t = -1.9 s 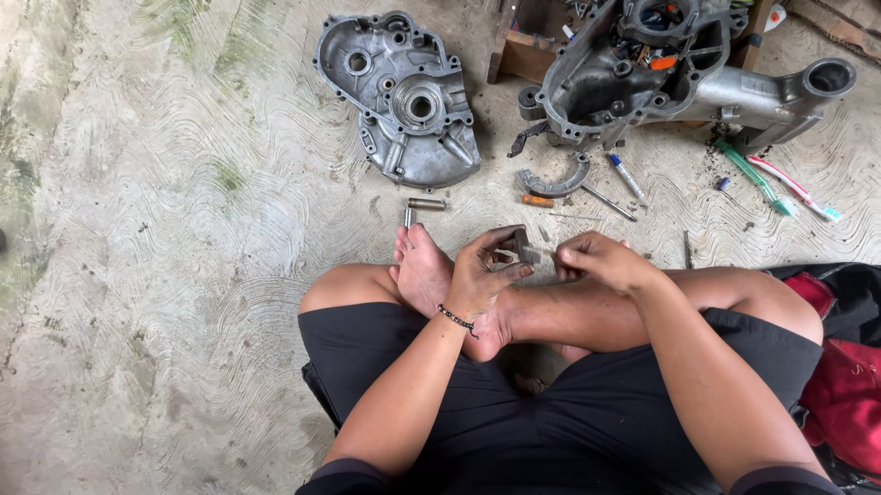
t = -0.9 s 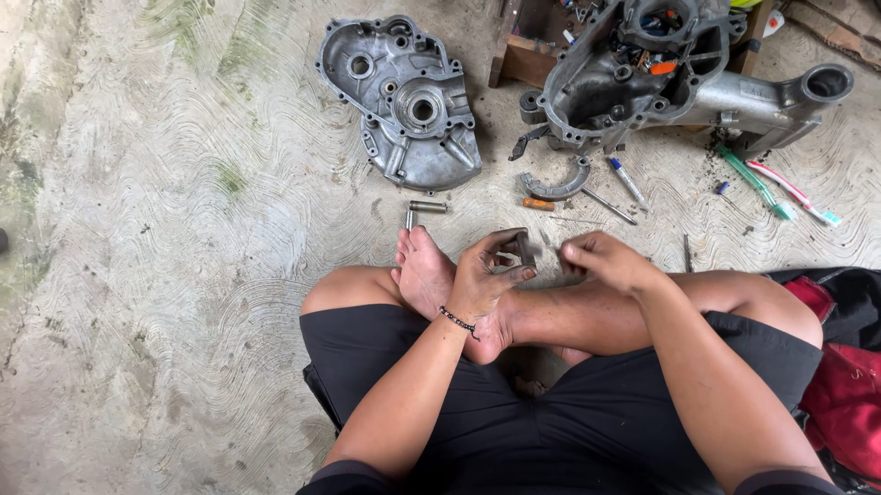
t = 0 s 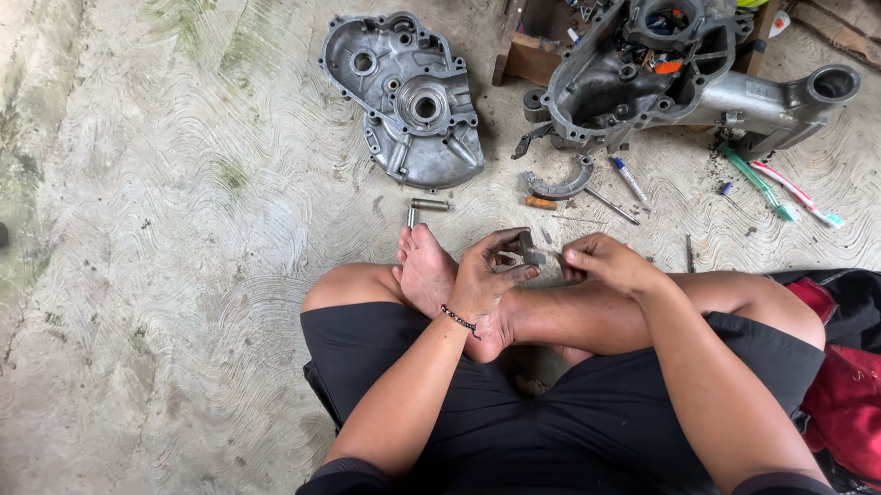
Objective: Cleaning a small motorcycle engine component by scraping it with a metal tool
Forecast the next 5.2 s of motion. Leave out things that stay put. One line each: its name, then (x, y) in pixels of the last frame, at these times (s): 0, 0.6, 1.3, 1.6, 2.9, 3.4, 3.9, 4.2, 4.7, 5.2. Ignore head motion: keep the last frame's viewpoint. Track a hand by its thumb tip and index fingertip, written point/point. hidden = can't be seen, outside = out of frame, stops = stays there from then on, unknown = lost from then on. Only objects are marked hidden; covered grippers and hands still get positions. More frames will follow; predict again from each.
dirty toothbrush with red handle: (567, 257) (568, 246) (572, 234) (567, 248) (575, 228) (574, 234) (567, 245) (562, 237) (552, 247) (552, 256)
left hand: (541, 271)/(525, 229) (541, 270)/(525, 228) (542, 269)/(527, 227) (540, 269)/(525, 225) (536, 263)/(521, 221) (534, 262)/(521, 220) (538, 268)/(525, 226) (531, 260)/(520, 223) stops
right hand: (555, 255)/(560, 277) (564, 245)/(564, 264) (571, 239)/(570, 260) (564, 245)/(564, 265) (571, 229)/(572, 247) (572, 235)/(572, 253) (564, 245)/(571, 261) (563, 241)/(561, 248) (554, 263)/(549, 264) (547, 269)/(546, 264)

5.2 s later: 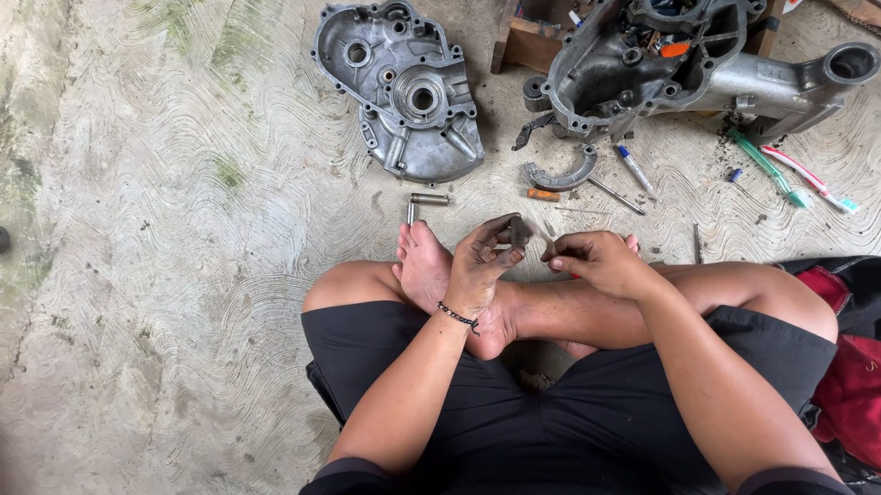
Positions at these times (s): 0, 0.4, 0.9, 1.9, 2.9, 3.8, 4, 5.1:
left hand: (526, 252)/(513, 214) (530, 253)/(517, 215) (529, 251)/(517, 216) (531, 254)/(517, 216) (536, 258)/(520, 216) (540, 263)/(520, 217) (540, 261)/(519, 218) (547, 269)/(523, 223)
right hand: (548, 263)/(548, 258) (543, 282)/(560, 278) (550, 267)/(558, 271) (554, 258)/(554, 255) (544, 268)/(552, 269) stops

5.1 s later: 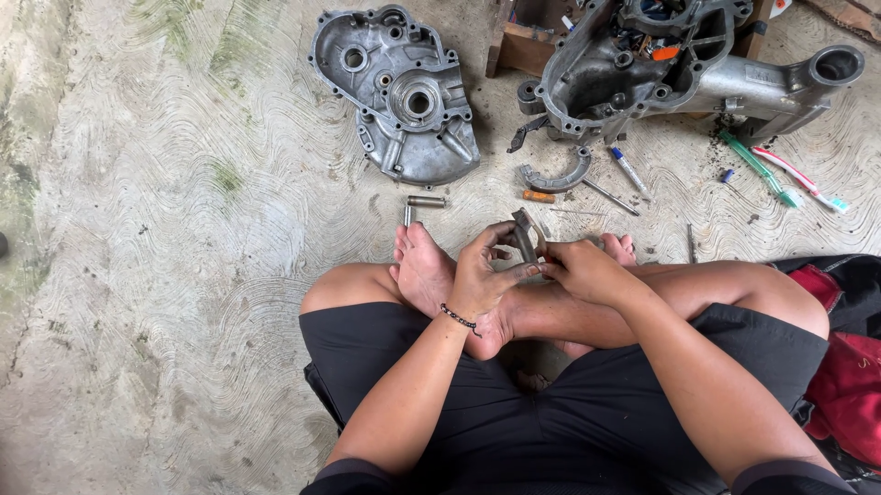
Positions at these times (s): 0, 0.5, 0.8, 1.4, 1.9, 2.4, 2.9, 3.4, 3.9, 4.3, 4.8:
small dark metal engine component: (523, 245) (518, 240) (515, 239) (521, 242) (508, 231) (508, 230) (523, 241) (539, 263) (544, 262) (523, 249) (492, 231)
dirty toothbrush with red handle: (544, 249) (543, 246) (539, 252) (548, 246) (542, 263) (542, 260) (545, 252) (552, 228) (557, 224) (546, 225) (538, 257)
left hand: (542, 269)/(519, 223) (537, 266)/(513, 220) (535, 259)/(509, 213) (537, 266)/(518, 220) (522, 249)/(503, 207) (526, 253)/(505, 209) (540, 268)/(526, 220) (555, 287)/(541, 234) (550, 286)/(545, 235) (541, 267)/(524, 226) (495, 242)/(498, 217)
right hand: (539, 268)/(548, 269) (537, 263)/(546, 264) (538, 269)/(547, 269) (543, 263)/(553, 267) (533, 272)/(542, 272) (537, 263)/(544, 264) (536, 263)/(547, 264) (539, 245)/(549, 261) (540, 248)/(548, 258) (554, 225)/(552, 257) (541, 261)/(527, 271)

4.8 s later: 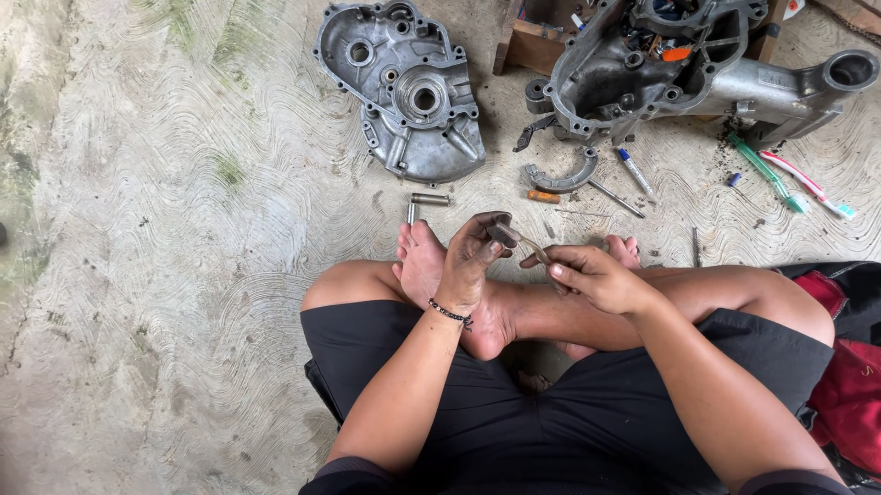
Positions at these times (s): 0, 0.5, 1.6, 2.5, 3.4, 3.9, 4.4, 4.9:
dirty toothbrush with red handle: (545, 258) (547, 271) (549, 261) (555, 250) (552, 246) (550, 234) (550, 231) (545, 245)
right hand: (548, 262)/(533, 272) (549, 275)/(537, 286) (553, 257)/(547, 275) (559, 250)/(549, 263) (559, 249)/(547, 261) (561, 235)/(549, 248) (559, 238)/(547, 237) (543, 261)/(538, 260)

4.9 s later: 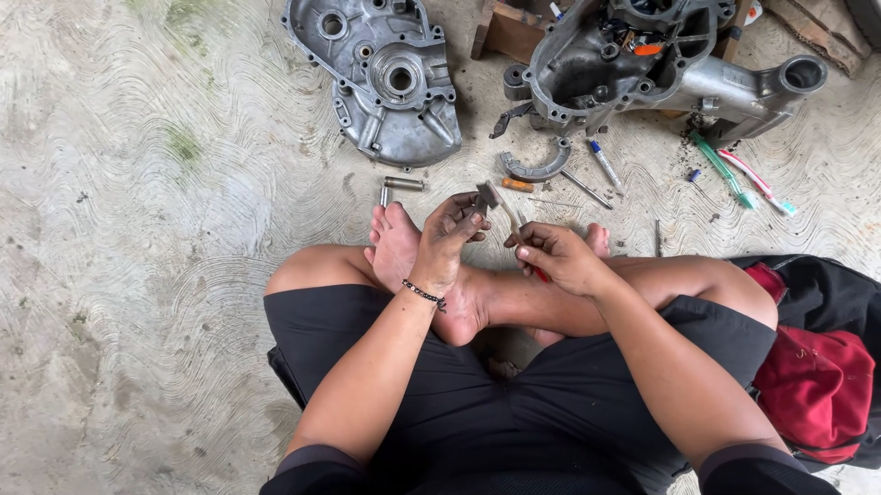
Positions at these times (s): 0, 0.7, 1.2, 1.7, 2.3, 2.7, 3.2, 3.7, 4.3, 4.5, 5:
small dark metal engine component: (479, 206) (475, 208) (475, 208) (478, 210) (480, 219) (484, 224) stops
dirty toothbrush with red handle: (519, 232) (522, 223) (526, 217) (523, 227) (534, 253) (539, 269) (545, 266) (535, 249) (520, 252) (524, 253) (525, 260)
left hand: (481, 213)/(480, 195) (472, 218)/(477, 198) (476, 219)/(477, 196) (479, 222)/(480, 199) (482, 234)/(484, 206) (482, 239)/(488, 210) (488, 245)/(491, 215) stops
right hand: (516, 249)/(511, 247) (529, 235)/(517, 235) (530, 233)/(521, 234) (526, 241)/(516, 242) (533, 272)/(522, 266) (523, 276)/(518, 270) (531, 276)/(530, 265) (516, 271)/(525, 265) (512, 269)/(518, 271) (517, 269)/(523, 270) (520, 273)/(529, 263)

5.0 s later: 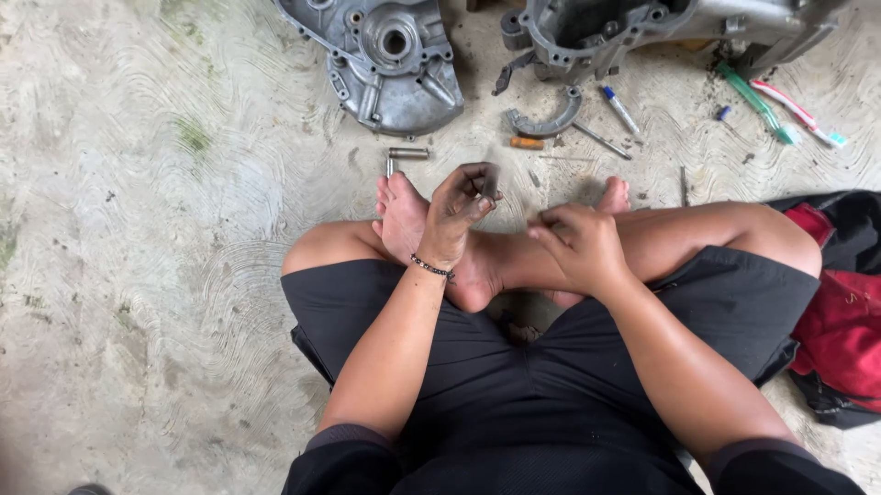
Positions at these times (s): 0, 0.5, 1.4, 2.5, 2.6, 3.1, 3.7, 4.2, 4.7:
dirty toothbrush with red handle: (534, 217) (534, 214) (538, 200) (533, 215) (543, 199) (546, 201) (540, 204) (542, 202) (541, 220)
left hand: (492, 199)/(492, 171) (494, 200)/(495, 170) (493, 200)/(494, 169) (490, 199)/(492, 171) (488, 197)/(489, 168) (479, 192)/(484, 166) stops
right hand: (530, 231)/(539, 220) (529, 227)/(528, 228) (525, 226)/(529, 233) (539, 223)/(520, 218) (548, 212)/(534, 204) (550, 210)/(536, 208) (545, 212)/(535, 226) (546, 211)/(531, 215) (543, 227)/(530, 232)

